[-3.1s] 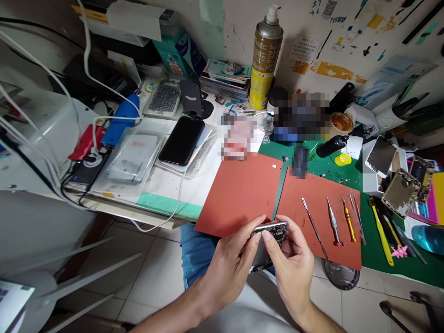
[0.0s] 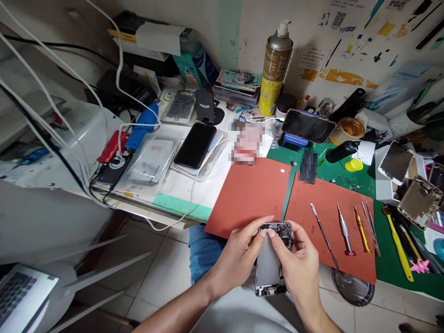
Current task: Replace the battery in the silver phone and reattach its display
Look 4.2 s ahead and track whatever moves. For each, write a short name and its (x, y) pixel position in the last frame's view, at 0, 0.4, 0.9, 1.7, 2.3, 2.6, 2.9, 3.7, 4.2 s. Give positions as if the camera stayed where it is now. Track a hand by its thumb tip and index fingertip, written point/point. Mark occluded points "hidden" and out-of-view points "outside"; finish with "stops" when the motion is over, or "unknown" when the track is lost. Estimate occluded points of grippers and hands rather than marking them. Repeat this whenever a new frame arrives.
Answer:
left hand: (265, 231)/(273, 219) (265, 231)/(272, 218) (263, 229)/(269, 218) (265, 231)/(271, 218) (266, 231)/(271, 219) (267, 230)/(270, 219) (265, 222)/(266, 212) (267, 223)/(269, 213) (267, 224)/(269, 216)
right hand: (272, 230)/(278, 226) (272, 231)/(277, 226) (271, 230)/(273, 225) (272, 231)/(275, 227) (273, 229)/(276, 226) (273, 229)/(275, 225) (276, 250)/(275, 235) (280, 253)/(274, 238) (279, 256)/(275, 239)

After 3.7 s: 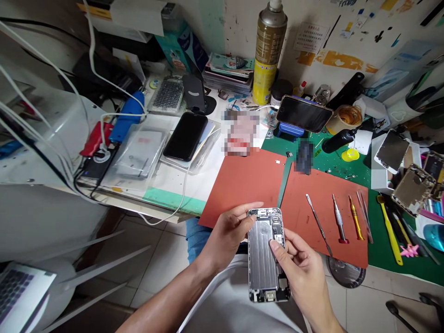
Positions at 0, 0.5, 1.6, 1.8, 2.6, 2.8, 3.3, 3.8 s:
opened silver phone body: (267, 254) (266, 254) (272, 266) (272, 265) (266, 255) (269, 261) (265, 253) (264, 247)
left hand: (261, 214)/(263, 205) (261, 216)/(263, 207) (252, 208)/(263, 207) stops
right hand: (274, 244)/(269, 230) (273, 246)/(270, 231) (285, 236)/(271, 232) (286, 236)/(271, 230) (280, 240)/(272, 225) (283, 237)/(271, 228) (280, 236)/(270, 223) (279, 236)/(270, 221)

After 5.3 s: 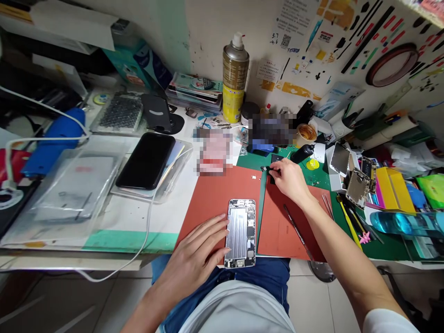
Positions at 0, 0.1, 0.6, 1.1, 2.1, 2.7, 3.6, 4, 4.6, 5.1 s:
small black camera module: (264, 168) (264, 168) (263, 168) (262, 171) (250, 200) (249, 202) (248, 202) (252, 197) (249, 202) (249, 202)
right hand: (275, 171)/(269, 169) (273, 170)/(267, 167) (268, 169)/(266, 172) (267, 169)/(267, 176) (255, 201)/(255, 202) (256, 203)/(255, 204) (256, 204)/(255, 206) (256, 194)/(252, 198) (249, 200)/(251, 206) (253, 199)/(251, 204)

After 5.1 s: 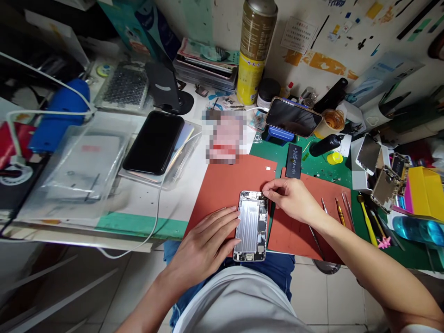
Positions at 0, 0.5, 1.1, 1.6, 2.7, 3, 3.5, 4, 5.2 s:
opened silver phone body: (251, 226) (251, 226) (251, 226) (251, 226) (251, 226) (251, 226) (250, 231) (246, 278) (253, 290)
small black camera module: (262, 195) (263, 195) (262, 196) (263, 196) (264, 197) (264, 197) (264, 199) (261, 231) (265, 239)
left hand: (235, 239)/(242, 222) (235, 238)/(243, 221) (235, 238)/(243, 222) (234, 238)/(243, 221) (235, 238)/(242, 221) (232, 239)/(241, 226) (230, 240)/(237, 225) (254, 242)/(250, 218) (261, 245)/(257, 238)
right hand: (266, 192)/(263, 198) (266, 193)/(260, 196) (267, 195)/(262, 196) (267, 193)/(261, 196) (269, 195)/(267, 196) (277, 200)/(275, 204) (259, 230)/(257, 234) (270, 250)/(264, 243) (270, 248)/(265, 248)

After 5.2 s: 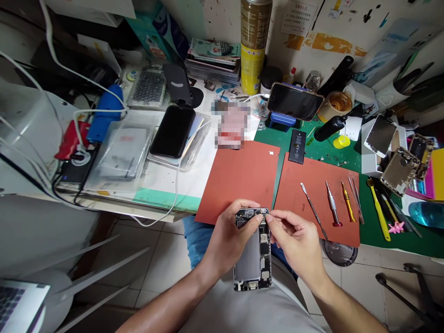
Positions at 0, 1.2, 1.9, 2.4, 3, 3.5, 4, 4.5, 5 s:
opened silver phone body: (253, 250) (255, 249) (255, 249) (256, 250) (259, 250) (257, 248) (260, 242) (239, 229) (238, 226)
left hand: (260, 215)/(257, 210) (263, 216)/(260, 213) (264, 216)/(261, 214) (265, 216)/(261, 213) (266, 211)/(263, 210) (264, 216)/(264, 215) (266, 219)/(265, 213) (263, 257)/(267, 270) (260, 254)/(256, 266)
right hand: (267, 216)/(264, 219) (270, 217)/(266, 220) (270, 218)/(266, 220) (271, 216)/(267, 221) (273, 213)/(267, 215) (272, 217)/(268, 218) (275, 219)/(271, 218) (292, 242)/(289, 234) (283, 236)/(281, 233)

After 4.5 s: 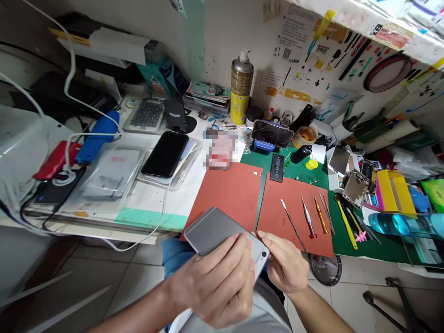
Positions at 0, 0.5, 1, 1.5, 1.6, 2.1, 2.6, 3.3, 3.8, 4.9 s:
opened silver phone body: (225, 243) (224, 240) (232, 243) (233, 244) (233, 244) (233, 244) (239, 221) (236, 213) stops
small black camera module: hidden hidden (244, 204) (244, 207) (245, 206) (245, 207) (249, 194) (242, 188) stops
metal tweezers: (327, 213) (327, 213) (327, 213) (327, 213) (327, 213) (327, 213) (327, 213) (327, 213) (327, 213) (306, 196)
left hand: (246, 268)/(249, 280) (244, 266)/(240, 276) (242, 203)/(235, 207) (244, 204)/(236, 209) (245, 205)/(237, 208) (245, 209)/(236, 210) (232, 202)/(226, 190) (226, 206)/(232, 193) (222, 204)/(232, 191) (222, 202)/(227, 193)
right hand: (271, 251)/(266, 240) (265, 249)/(261, 243) (247, 241)/(240, 249) (247, 244)/(241, 254) (247, 243)/(242, 254) (247, 243)/(243, 253) (249, 218)/(245, 228) (255, 210)/(251, 219) (305, 217)/(303, 222) (307, 199)/(314, 197)

